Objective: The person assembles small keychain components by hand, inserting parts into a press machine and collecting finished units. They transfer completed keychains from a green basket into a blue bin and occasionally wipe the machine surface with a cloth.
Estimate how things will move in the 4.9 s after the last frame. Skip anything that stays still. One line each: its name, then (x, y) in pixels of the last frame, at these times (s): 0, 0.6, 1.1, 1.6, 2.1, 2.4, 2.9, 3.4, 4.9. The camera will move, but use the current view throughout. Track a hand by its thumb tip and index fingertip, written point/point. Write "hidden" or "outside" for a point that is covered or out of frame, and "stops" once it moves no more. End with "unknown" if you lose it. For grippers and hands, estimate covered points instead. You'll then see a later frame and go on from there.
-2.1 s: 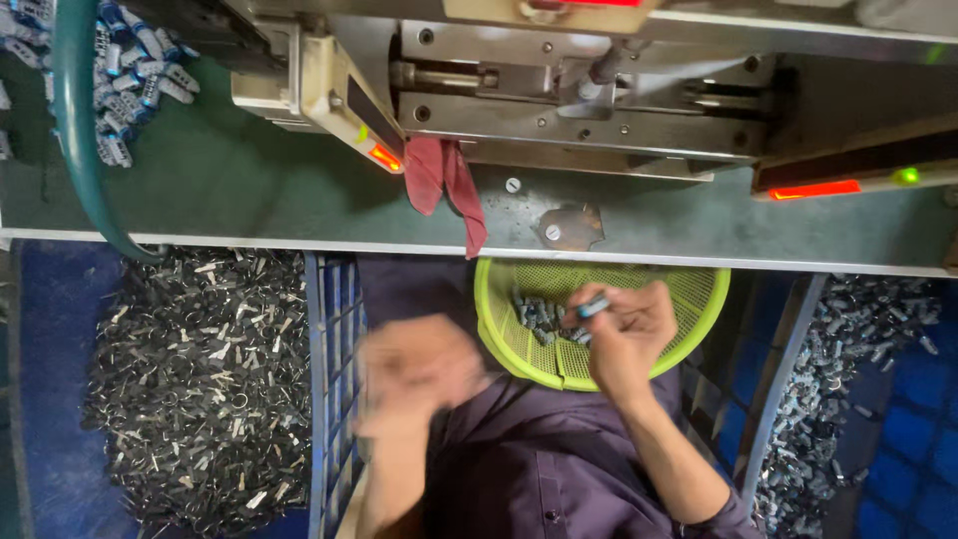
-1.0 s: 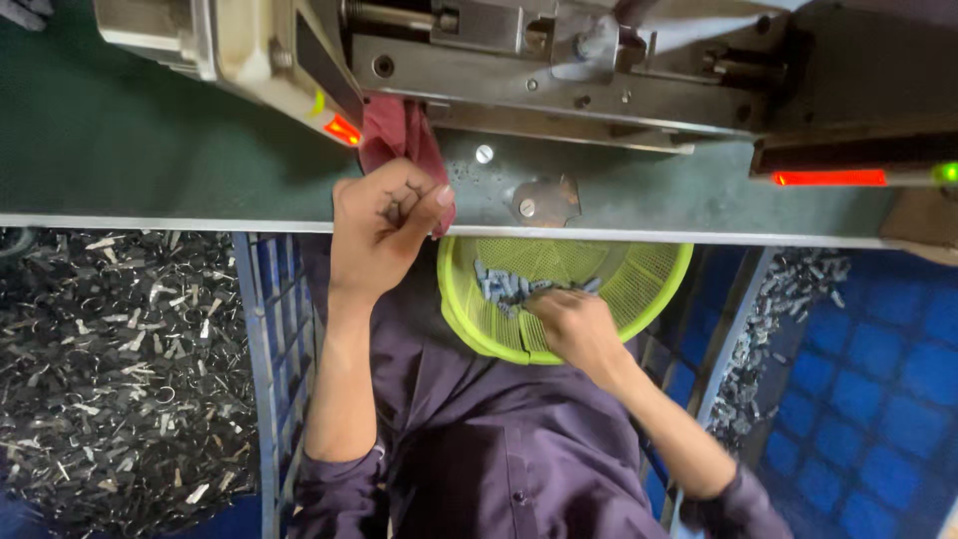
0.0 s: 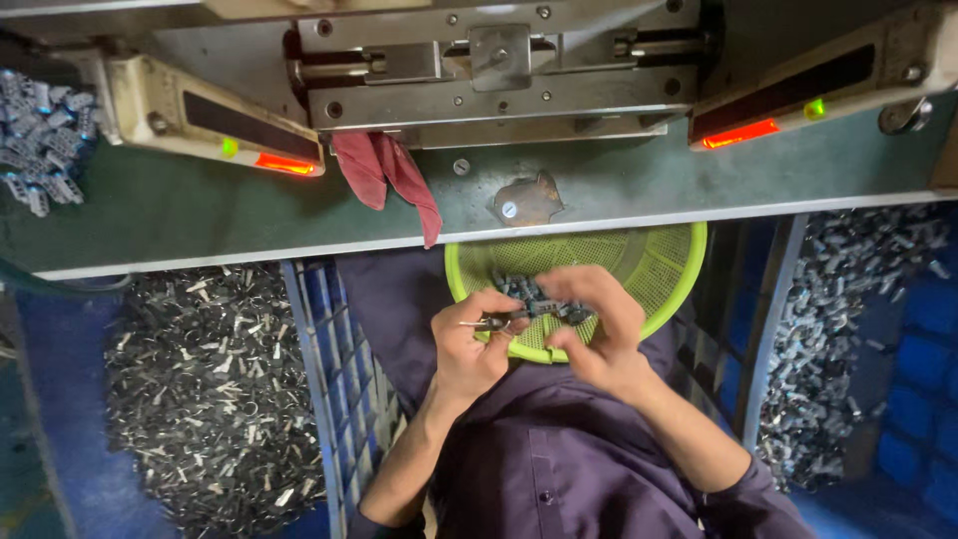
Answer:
small blue-grey keychain component: (566, 311) (546, 296) (549, 125) hidden hidden hidden hidden hidden hidden
small blue-grey keychain component: hidden hidden hidden hidden (616, 322) (588, 304) (573, 264) (505, 51) hidden
left hand: (526, 314)/(515, 303) (327, 391)/(370, 424) (476, 379)/(507, 369) (584, 328)/(575, 323) (606, 328)/(607, 312) (589, 323)/(574, 300) (412, 387)/(448, 383) (463, 393)/(514, 367) (550, 315)/(540, 307)
right hand: (538, 328)/(552, 296) (543, 300)/(561, 283) (554, 121)/(573, 105) (567, 107)/(530, 68) (628, 321)/(627, 306) (602, 303)/(612, 284) (572, 259)/(586, 244) (536, 42)/(508, 35) (547, 322)/(551, 300)

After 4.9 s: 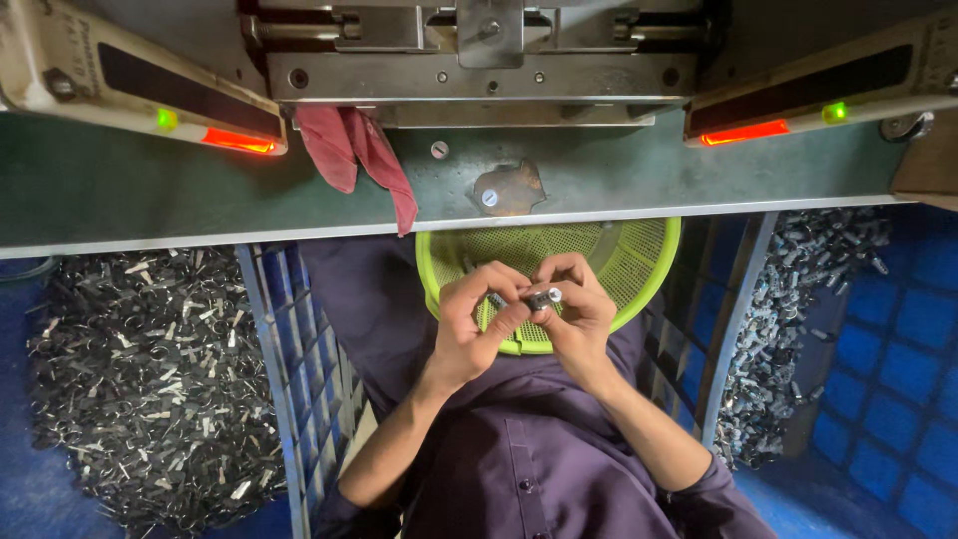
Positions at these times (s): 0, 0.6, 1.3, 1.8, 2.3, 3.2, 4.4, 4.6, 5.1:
small blue-grey keychain component: (543, 298) (527, 307) (498, 315) (470, 361) (529, 309) hidden hidden hidden hidden
left hand: (526, 305)/(516, 297) (503, 322)/(500, 310) (479, 328)/(467, 323) (452, 381)/(423, 384) (512, 333)/(473, 355) (549, 322)/(544, 311) (521, 313)/(521, 298) (492, 350)/(497, 333) (508, 301)/(500, 275)
right hand: (522, 312)/(526, 289) (528, 305)/(558, 292) (498, 313)/(530, 302) (477, 350)/(503, 338) (529, 312)/(551, 304) unknown

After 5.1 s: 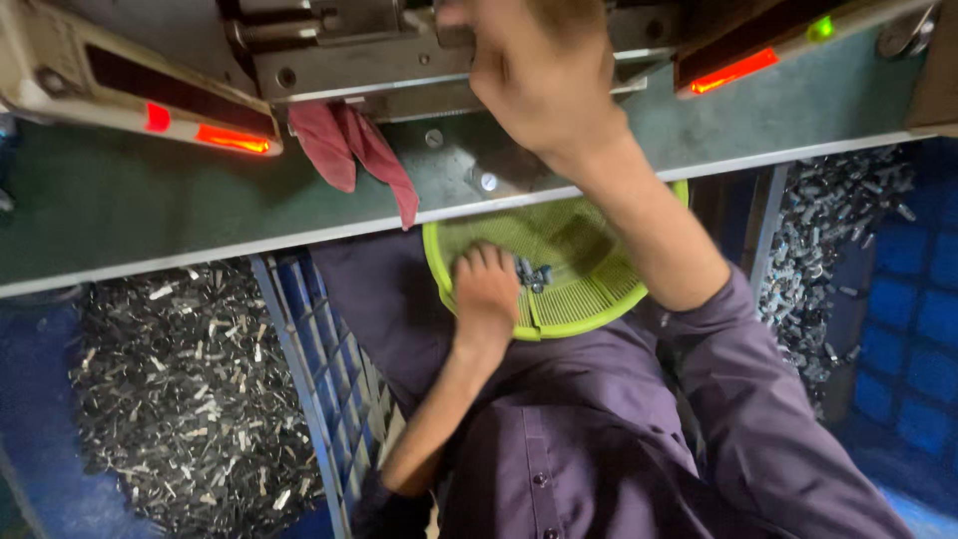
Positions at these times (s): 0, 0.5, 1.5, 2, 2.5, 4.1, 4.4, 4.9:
small blue-grey keychain component: hidden hidden (535, 271) (547, 264) (559, 190) hidden hidden hidden
small blue-grey keychain component: hidden hidden hidden hidden hidden (518, 269) (486, 83) hidden
small metal clip: hidden hidden hidden (511, 271) (496, 290) hidden hidden hidden
left hand: (522, 285)/(511, 260) (532, 278)/(530, 269) (525, 271)/(517, 265) (524, 274)/(520, 260) (492, 281)/(492, 274) (242, 371)/(259, 387) (455, 314)/(458, 291) (501, 287)/(510, 266)

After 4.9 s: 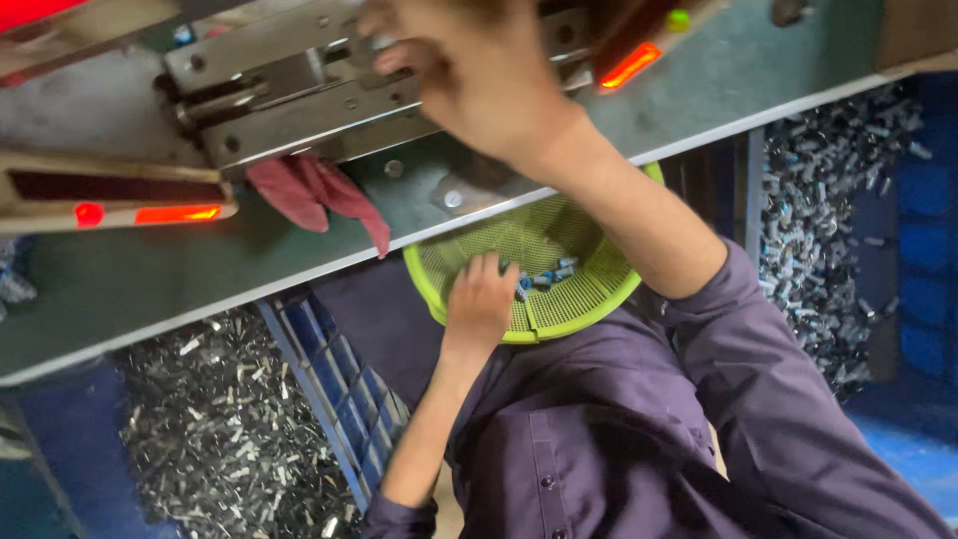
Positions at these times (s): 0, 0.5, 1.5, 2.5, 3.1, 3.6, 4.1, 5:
bunch of grey keychain components: hidden hidden hidden hidden (542, 288) (497, 293) (499, 295) hidden
left hand: (502, 294)/(507, 272) (496, 319)/(501, 304) (535, 342)/(524, 330) (520, 292)/(511, 296) (537, 297)/(536, 280) (489, 273)/(492, 252) (476, 280)/(488, 239) (492, 290)/(506, 262)
right hand: (423, 45)/(386, 34) (369, 65)/(340, 13) (569, 293)/(560, 266) (554, 270)/(560, 269) (558, 260)/(542, 280) (543, 263)/(535, 281) (529, 279)/(523, 291) outside

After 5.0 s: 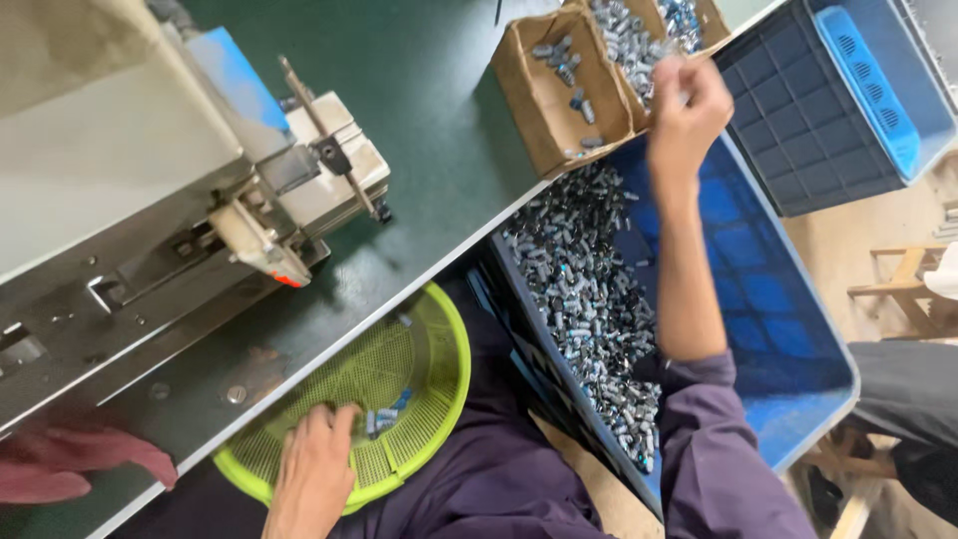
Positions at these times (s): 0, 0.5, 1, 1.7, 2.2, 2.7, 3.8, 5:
left hand: (345, 443)/(349, 409) (460, 363)/(486, 325) (512, 338)/(530, 308) (358, 455)/(358, 434) (396, 445)/(385, 435) (396, 479)/(378, 479) (388, 429)/(375, 419) (276, 407)/(262, 379)
right hand: (657, 71)/(659, 78) (657, 72)/(627, 82) (739, 185)/(707, 188) (419, 365)/(395, 339) (415, 397)/(386, 390) (395, 448)/(378, 426) (384, 394)/(371, 412) (388, 379)/(387, 391)

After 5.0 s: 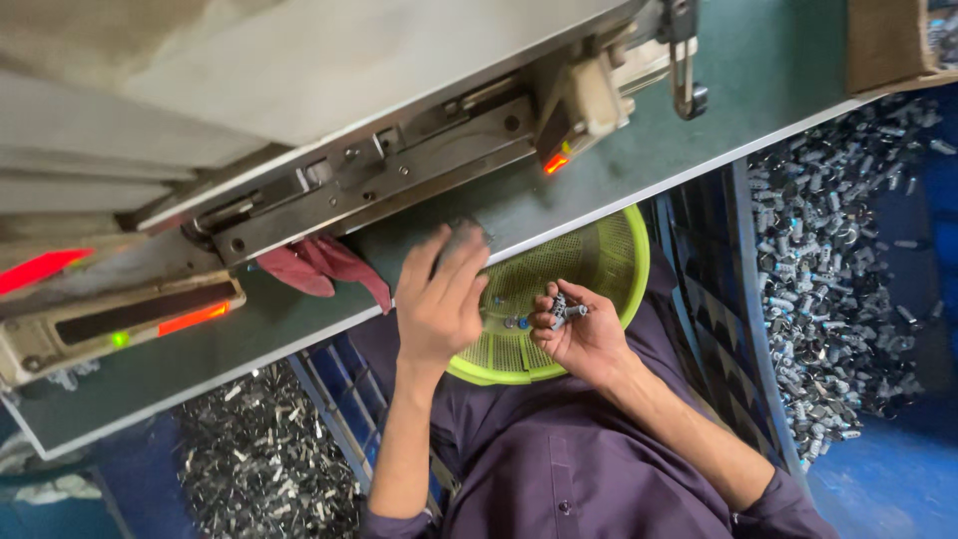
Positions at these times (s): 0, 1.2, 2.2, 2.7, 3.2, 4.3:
green plastic mesh basket: (531, 292) (531, 292) (531, 292) (531, 292) (531, 292) (620, 342)
bunch of grey keychain components: (564, 310) (573, 304) (601, 298) (950, 160) hidden hidden
left hand: (474, 277)/(471, 248) (446, 267)/(463, 246) (430, 268)/(446, 251) unknown
right hand: (563, 282)/(560, 293) (573, 277)/(571, 287) (606, 268)/(602, 278) outside outside (723, 410)/(689, 362)

